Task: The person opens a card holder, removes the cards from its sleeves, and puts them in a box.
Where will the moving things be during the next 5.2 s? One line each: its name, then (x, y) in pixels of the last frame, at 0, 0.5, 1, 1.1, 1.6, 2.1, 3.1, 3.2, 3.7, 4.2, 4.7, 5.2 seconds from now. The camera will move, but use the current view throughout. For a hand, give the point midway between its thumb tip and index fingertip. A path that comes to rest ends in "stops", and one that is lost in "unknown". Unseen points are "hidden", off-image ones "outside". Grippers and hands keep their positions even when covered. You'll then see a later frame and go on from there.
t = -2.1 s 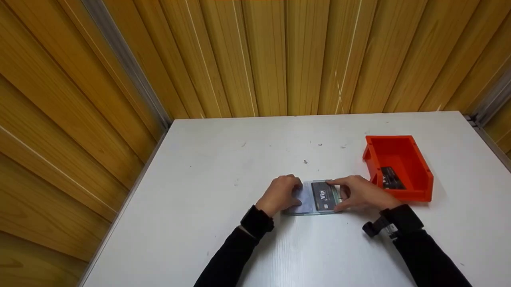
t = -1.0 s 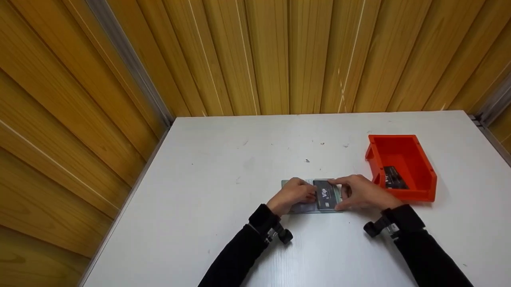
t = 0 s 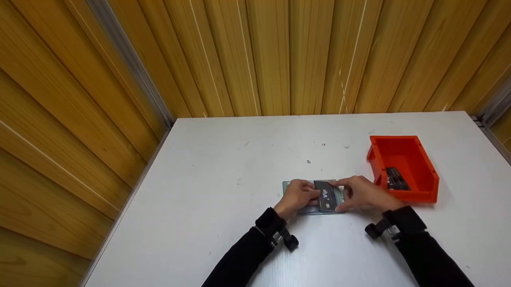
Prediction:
black VIP card: (326, 196) (323, 196) (309, 192) (305, 190) (304, 173) (304, 171) (328, 193) (329, 193) (343, 180) (394, 157) (399, 165) (389, 169)
left hand: (323, 193) (322, 194) (307, 191) (304, 189) (301, 173) (300, 171) (326, 192) (327, 192) (321, 188) (309, 197) stops
right hand: (337, 199) (337, 199) (336, 200) (336, 200) (336, 200) (335, 199) (336, 179) (336, 180) (352, 169) (405, 147) (411, 154) (394, 167)

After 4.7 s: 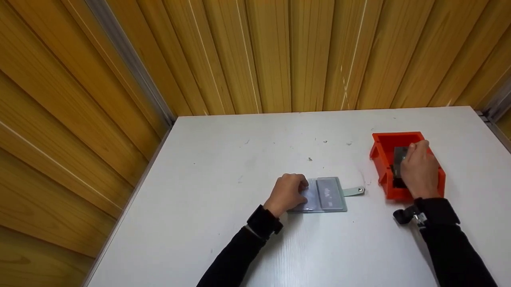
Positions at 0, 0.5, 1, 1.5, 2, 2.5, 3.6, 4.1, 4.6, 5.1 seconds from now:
black VIP card: (402, 162) (392, 166) hidden hidden hidden (403, 178) stops
left hand: (310, 196) (310, 197) (311, 196) (310, 197) (311, 197) (310, 196) (308, 186) (314, 189) (312, 198) (315, 195)
right hand: (415, 150) (397, 164) (396, 168) (397, 166) (376, 147) (336, 192) (334, 195) (322, 203) (337, 193) (337, 196)

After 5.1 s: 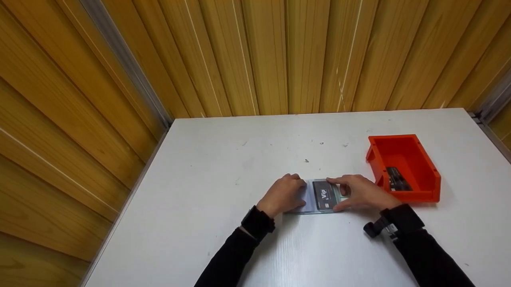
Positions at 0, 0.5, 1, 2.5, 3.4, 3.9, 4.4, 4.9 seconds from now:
black VIP card: (324, 195) (324, 195) (324, 195) (323, 195) (320, 195) (312, 194) (307, 193) (301, 181)
left hand: (311, 197) (321, 187) (322, 190) (321, 192) (319, 193) (311, 191) (304, 191) (298, 180)

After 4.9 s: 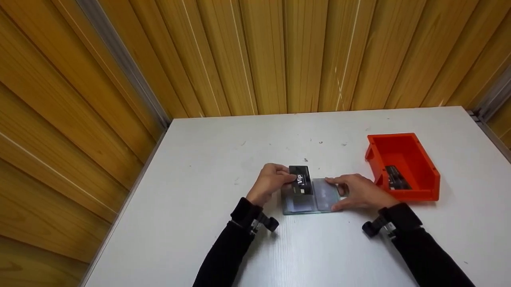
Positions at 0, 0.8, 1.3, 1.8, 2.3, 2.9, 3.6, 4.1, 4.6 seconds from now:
black VIP card: (300, 180) (296, 169) (297, 170) (320, 188) (325, 193) (363, 166) (396, 158) (385, 162) hidden
left hand: (298, 180) (294, 168) (294, 168) (317, 186) (324, 191) (315, 188) (309, 197) stops
right hand: (333, 198) (332, 197) (331, 181) (330, 171) (333, 179) (371, 153) (409, 146) (389, 161) (391, 166)

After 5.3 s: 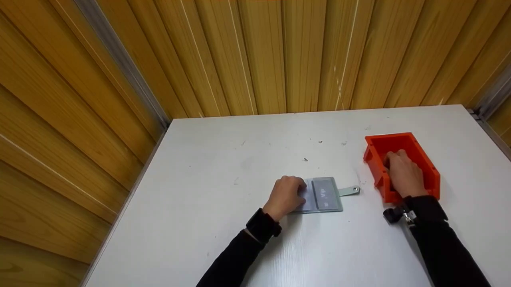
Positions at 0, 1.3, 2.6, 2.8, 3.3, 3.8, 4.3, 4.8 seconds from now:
left hand: (308, 196) (308, 196) (309, 196) (308, 199) (320, 186) (321, 188) (320, 190) (317, 192)
right hand: (388, 168) (330, 197) (324, 197) (330, 197) stops

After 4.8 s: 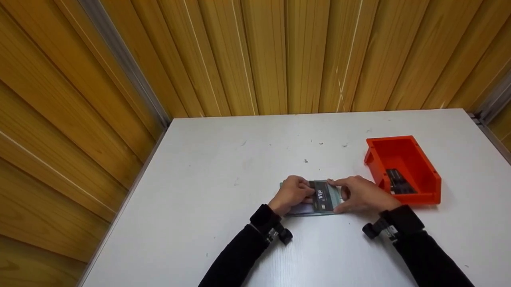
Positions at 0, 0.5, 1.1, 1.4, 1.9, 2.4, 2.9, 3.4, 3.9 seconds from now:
black VIP card: (320, 196) (311, 196) (302, 195) (300, 186) (298, 175) (299, 176) (308, 179) (328, 195) (337, 187)
left hand: (317, 193) (308, 193) (299, 192) (297, 183) (293, 172) (294, 173) (305, 178) (324, 192) (325, 191)
right hand: (335, 199) (335, 199) (335, 199) (335, 199) (334, 199) (334, 199) (332, 168) (334, 177) (345, 169)

